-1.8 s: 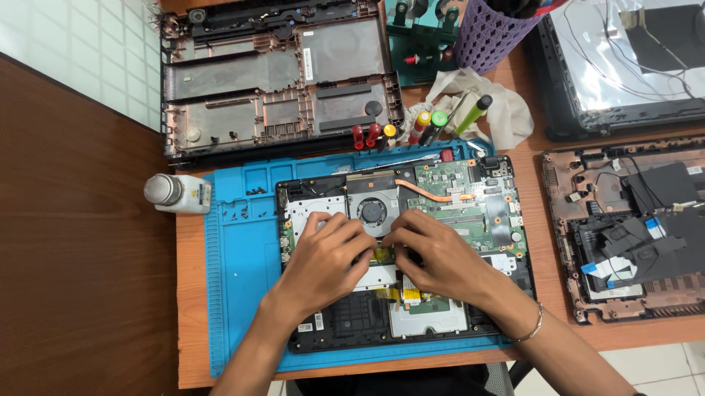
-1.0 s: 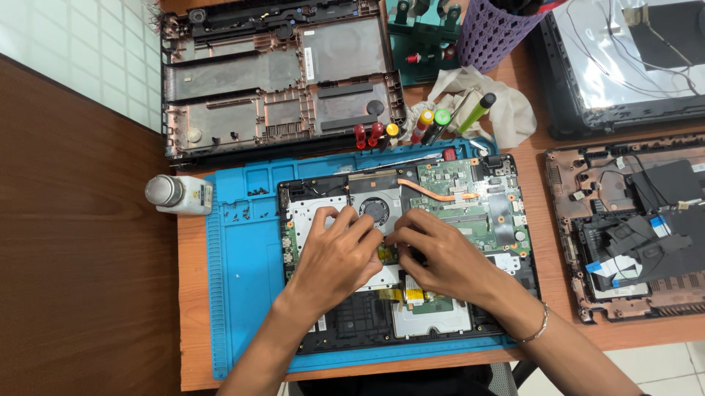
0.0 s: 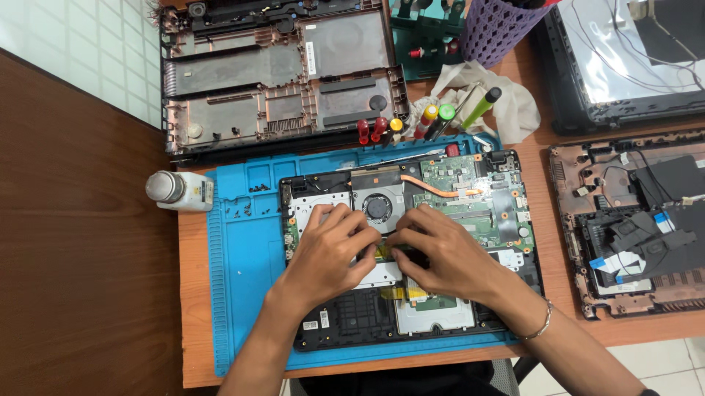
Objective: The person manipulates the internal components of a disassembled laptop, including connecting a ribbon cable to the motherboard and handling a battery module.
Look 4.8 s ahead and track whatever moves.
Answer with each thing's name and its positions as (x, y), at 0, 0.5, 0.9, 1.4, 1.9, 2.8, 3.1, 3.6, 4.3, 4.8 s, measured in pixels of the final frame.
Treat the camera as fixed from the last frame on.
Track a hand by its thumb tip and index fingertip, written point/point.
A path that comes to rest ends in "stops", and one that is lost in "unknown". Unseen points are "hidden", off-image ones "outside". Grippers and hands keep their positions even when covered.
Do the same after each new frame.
left hand: (372, 251)/(372, 244) (370, 261)/(378, 260) (375, 263)/(384, 260) (375, 266)/(385, 258) (376, 268)/(389, 259) (391, 300)/(378, 279) (394, 298)/(381, 273) (391, 275)/(392, 257) (388, 275)/(389, 255) (388, 278)/(386, 258)
right hand: (397, 256)/(395, 244) (400, 256)/(396, 243) (405, 253)/(403, 242) (407, 251)/(404, 242) (413, 246)/(403, 230) (422, 261)/(425, 250) (424, 265)/(426, 252) (424, 269)/(416, 254) (431, 271)/(429, 259) (431, 270)/(430, 259)

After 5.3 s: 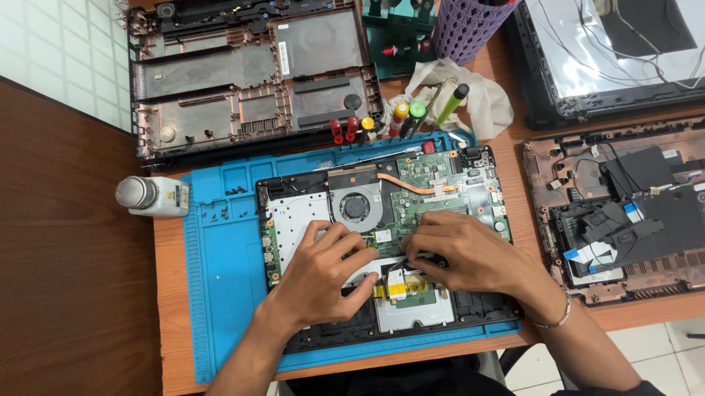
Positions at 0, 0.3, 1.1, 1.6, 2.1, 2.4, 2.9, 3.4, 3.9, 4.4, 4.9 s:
left hand: (373, 277)/(371, 259) (374, 280)/(372, 260) (372, 278)/(370, 260) (372, 268)/(373, 259) (379, 270)/(379, 257) (379, 272)/(376, 262) (374, 271)/(376, 254) (374, 275)/(384, 259) (378, 282)/(388, 271) stops
right hand: (415, 267)/(412, 258) (415, 267)/(413, 258) (415, 267)/(412, 257) (414, 268)/(411, 256) (411, 264)/(403, 251) (410, 264)/(401, 250) (414, 262)/(409, 249) (412, 263)/(404, 246) (415, 259)/(410, 248) stops

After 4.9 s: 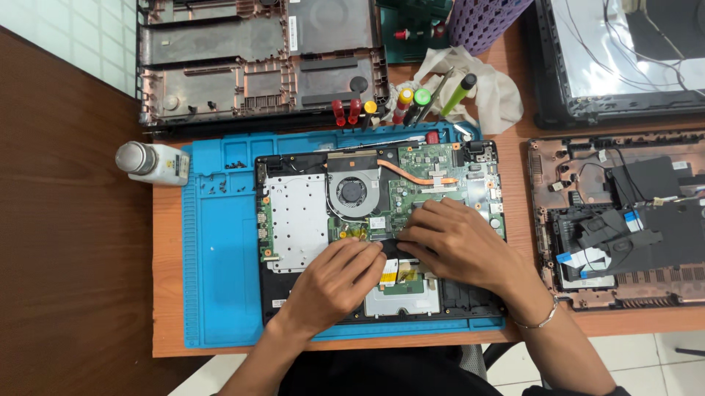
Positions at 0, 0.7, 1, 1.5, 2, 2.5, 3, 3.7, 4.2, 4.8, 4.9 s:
left hand: (370, 270)/(377, 255) (373, 270)/(378, 256) (372, 270)/(379, 255) (371, 267)/(378, 254) (369, 266)/(377, 253) (370, 266)/(376, 253) (374, 258)/(372, 243) (373, 255)/(372, 240) stops
right hand: (404, 250)/(404, 238) (411, 261)/(403, 245) (413, 262)/(401, 248) (411, 261)/(402, 249) (409, 261)/(402, 249) (412, 264)/(402, 254) (405, 259)/(408, 247) (402, 253)/(407, 246) stops

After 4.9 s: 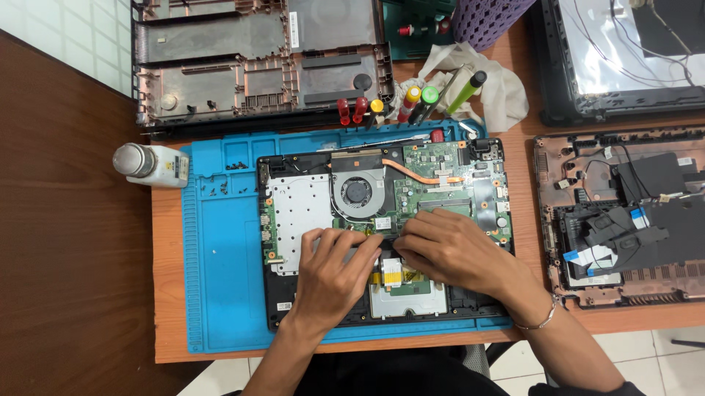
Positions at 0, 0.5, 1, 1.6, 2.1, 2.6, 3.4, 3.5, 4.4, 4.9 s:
right hand: (401, 256)/(404, 246) (401, 257)/(405, 247) (401, 256)/(403, 246) (400, 254)/(404, 246) (401, 252)/(408, 245) (401, 253)/(405, 245) (402, 251)/(407, 246) (402, 252)/(407, 245) (411, 243)/(416, 238) (407, 246)/(410, 236)

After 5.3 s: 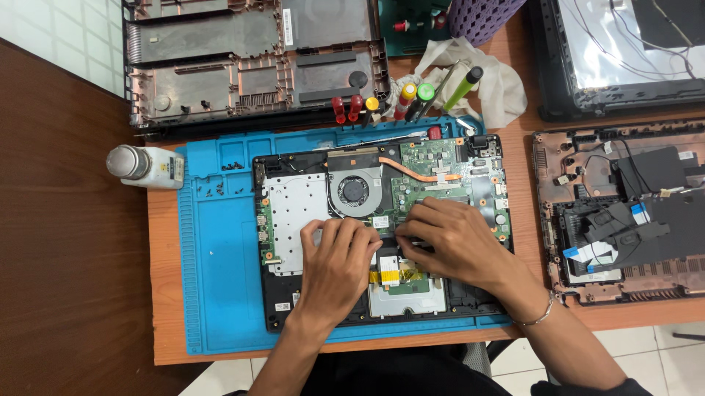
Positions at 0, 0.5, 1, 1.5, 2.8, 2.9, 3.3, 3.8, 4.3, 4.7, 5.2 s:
left hand: (380, 243)/(373, 239) (370, 245)/(365, 230) (367, 261)/(375, 248) (365, 269)/(375, 251) (374, 243)/(367, 237) stops

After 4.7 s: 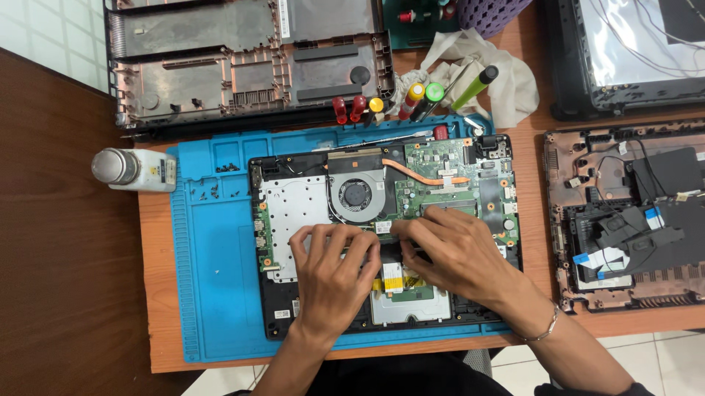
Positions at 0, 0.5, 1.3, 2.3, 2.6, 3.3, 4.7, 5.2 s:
left hand: (374, 247)/(371, 242) (375, 248)/(370, 243) (371, 248)/(367, 240) (372, 247)/(370, 241) (372, 249)/(369, 246) (366, 250)/(366, 247) (371, 251)/(372, 243) (388, 287)/(381, 266)
right hand: (406, 248)/(400, 229) (407, 246)/(402, 231) (407, 246)/(399, 229) (400, 252)/(397, 231) (406, 246)/(399, 226) (403, 249)/(397, 228) (414, 245)/(412, 227) (478, 264)/(483, 242)

